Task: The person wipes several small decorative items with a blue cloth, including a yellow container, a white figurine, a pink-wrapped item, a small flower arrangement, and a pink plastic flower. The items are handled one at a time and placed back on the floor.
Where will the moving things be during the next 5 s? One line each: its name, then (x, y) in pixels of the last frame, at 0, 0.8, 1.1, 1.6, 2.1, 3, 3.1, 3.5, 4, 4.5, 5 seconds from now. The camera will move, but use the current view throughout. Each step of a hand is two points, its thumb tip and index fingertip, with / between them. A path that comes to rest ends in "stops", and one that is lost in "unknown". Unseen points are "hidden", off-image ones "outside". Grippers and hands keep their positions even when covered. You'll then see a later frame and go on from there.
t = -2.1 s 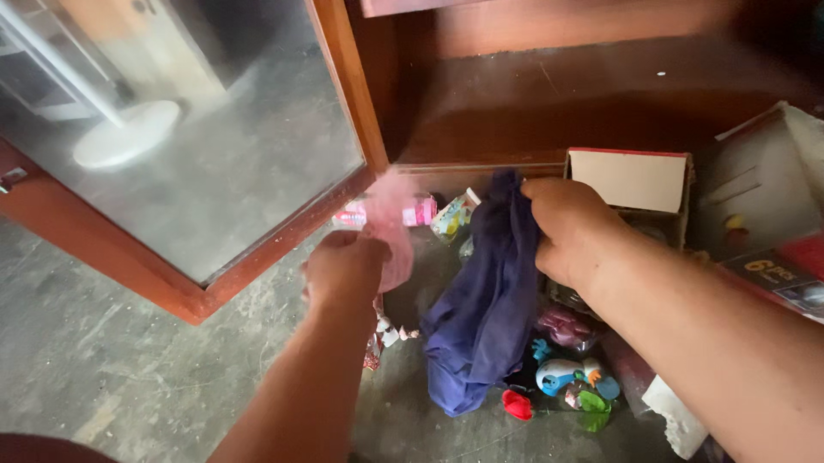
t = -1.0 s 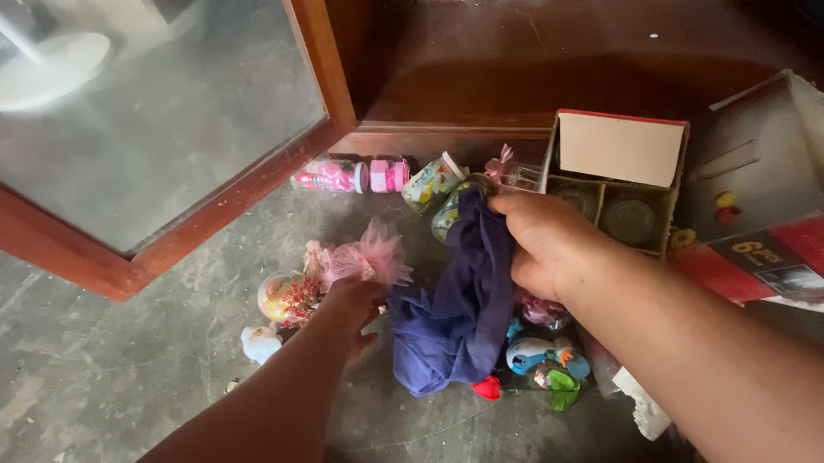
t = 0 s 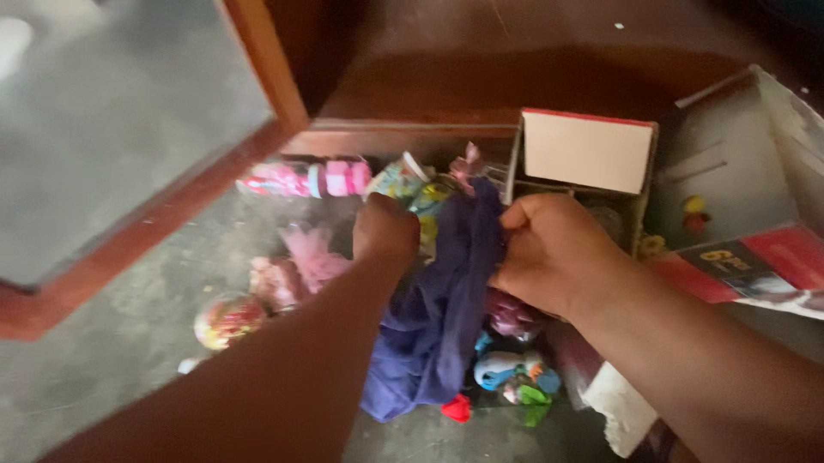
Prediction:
blue cloth: (440, 309) (436, 296) (438, 304) (462, 326) (465, 332) (447, 337) (404, 330) (419, 327) (435, 349) (402, 341) (402, 345)
glass jar with yellow and blue contents: (431, 208) (423, 205) (427, 209) (526, 200) hidden hidden hidden hidden hidden hidden hidden
left hand: (401, 213)/(388, 213) (432, 244)/(400, 232) (424, 214)/(394, 220) (411, 186)/(400, 210) (361, 172)/(396, 200) (281, 190)/(326, 225) (282, 183)/(363, 208) (330, 181)/(397, 191) (361, 200)/(430, 218) (253, 185)/(339, 171) (238, 109)/(314, 127)
right hand: (501, 212)/(470, 206) (488, 224)/(468, 209) (488, 209)/(469, 192) (467, 163)/(446, 119) (491, 98)/(445, 73) (474, 141)/(443, 191) (414, 150)/(399, 193) (375, 76)/(366, 156) (393, 176)/(434, 127) (385, 176)/(344, 200) (397, 128)/(375, 169)

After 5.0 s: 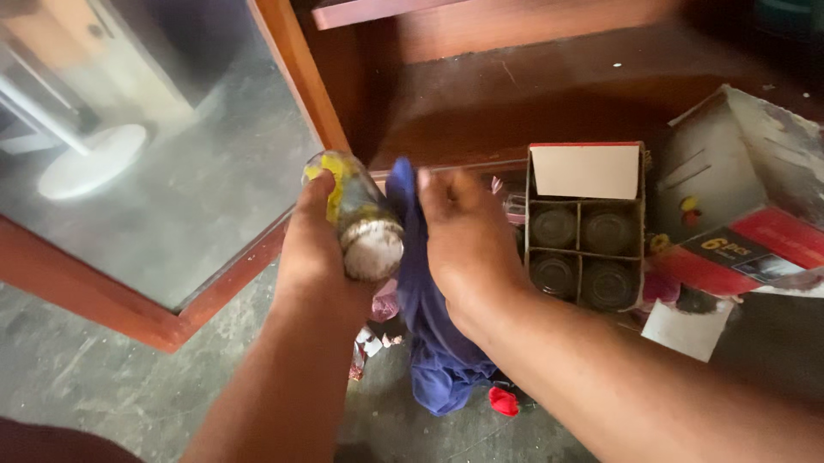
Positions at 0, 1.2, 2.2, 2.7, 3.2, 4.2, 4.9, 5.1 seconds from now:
blue cloth: (431, 315) (493, 319) (439, 354) (487, 342) (456, 338) (454, 305) (432, 305) (426, 299)
glass jar with yellow and blue contents: (353, 213) (461, 278) (347, 216) (450, 280) (408, 265) (394, 250) (353, 240) (321, 251)
left hand: (324, 174)/(367, 179) (460, 232)/(478, 234) (330, 214)/(380, 214) (419, 239)/(469, 254) (396, 204)/(428, 216) (372, 204)/(375, 235) (334, 201)/(350, 227) (382, 269)/(333, 211)
right hand: (417, 175)/(406, 201) (476, 180)/(447, 202) (348, 226)/(365, 178) (455, 180)/(439, 205) (417, 195)/(401, 210) (479, 199)/(450, 212) (441, 206)/(420, 208) (415, 213)/(405, 208)

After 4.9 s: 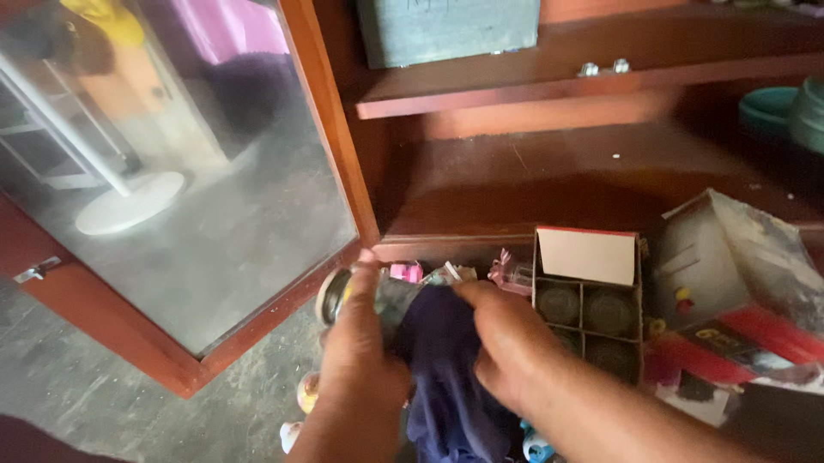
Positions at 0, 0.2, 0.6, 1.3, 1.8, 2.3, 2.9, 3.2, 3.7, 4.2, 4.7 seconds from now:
blue cloth: (448, 373) (445, 368) (444, 363) (441, 360) (445, 357) (455, 361) (416, 372) (444, 377) (459, 394) (455, 444) (447, 414)
glass jar with yellow and blue contents: (380, 304) (352, 312) (387, 296) (372, 268) (393, 269) (411, 293) (374, 260) (402, 299) (429, 333) (457, 342) (390, 317)
left hand: (369, 269)/(377, 290) (406, 335)/(365, 275) (398, 297)/(408, 302) (378, 243)/(385, 255) (400, 253)/(433, 275) (413, 257)/(452, 275) (372, 256)/(429, 275) (391, 256)/(404, 267) (424, 283)/(432, 307) (475, 318)/(438, 293) (403, 283)/(370, 282)
right hand: (462, 280)/(443, 280) (440, 287)/(431, 281) (424, 280)/(421, 287) (433, 261)/(411, 246) (431, 255)/(411, 238) (438, 234)/(416, 223) (410, 283)/(402, 247) (424, 272)/(421, 236) (443, 273)/(431, 256) (485, 244)/(469, 256) (445, 327)/(421, 342)

